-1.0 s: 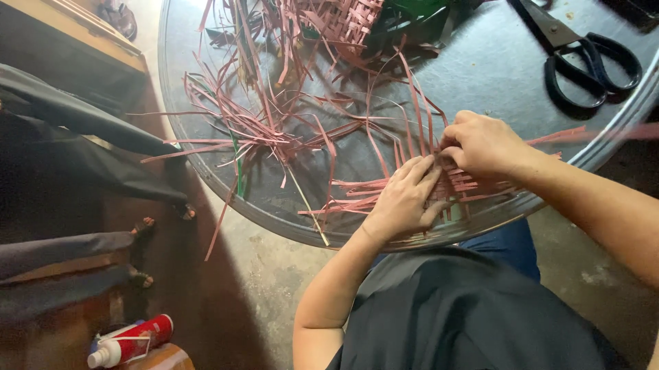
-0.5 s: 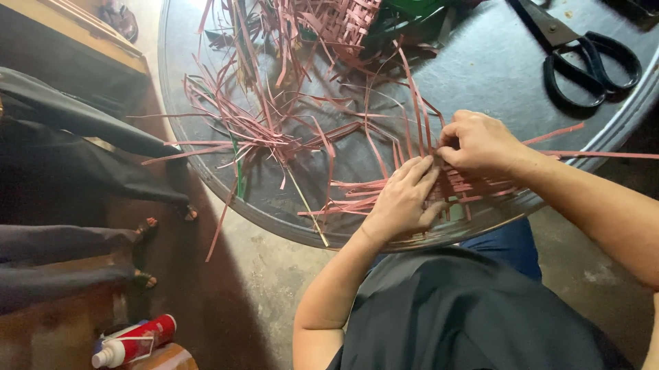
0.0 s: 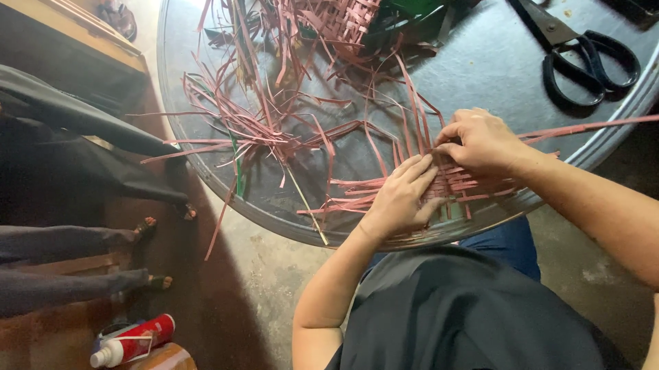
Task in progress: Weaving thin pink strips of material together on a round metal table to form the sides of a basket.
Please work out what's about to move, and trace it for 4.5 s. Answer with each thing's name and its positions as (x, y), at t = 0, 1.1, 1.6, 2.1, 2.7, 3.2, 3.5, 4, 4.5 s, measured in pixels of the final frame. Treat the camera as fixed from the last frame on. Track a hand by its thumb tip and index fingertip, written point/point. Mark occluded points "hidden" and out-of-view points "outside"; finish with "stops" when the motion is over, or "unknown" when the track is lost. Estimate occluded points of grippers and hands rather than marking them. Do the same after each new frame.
long thin pink weaving strip: (551, 132) (588, 134) (591, 134) (585, 124) (577, 125) (584, 120) (547, 129) (534, 133) (532, 132)
left hand: (443, 198)/(438, 167) (415, 161)/(421, 154) (412, 162)/(420, 153) (416, 161)/(419, 152) (410, 161)/(417, 149) (411, 164)/(418, 151) (412, 165)/(414, 154) (413, 167)/(408, 158) (415, 168)/(409, 157)
right hand: (440, 148)/(440, 148) (470, 145)/(467, 131) (481, 146)/(478, 146) (490, 144)/(472, 145) (470, 140)/(469, 143) (465, 140)/(469, 131) (431, 156)/(436, 152) (419, 149)/(423, 155) (427, 147)/(422, 148)

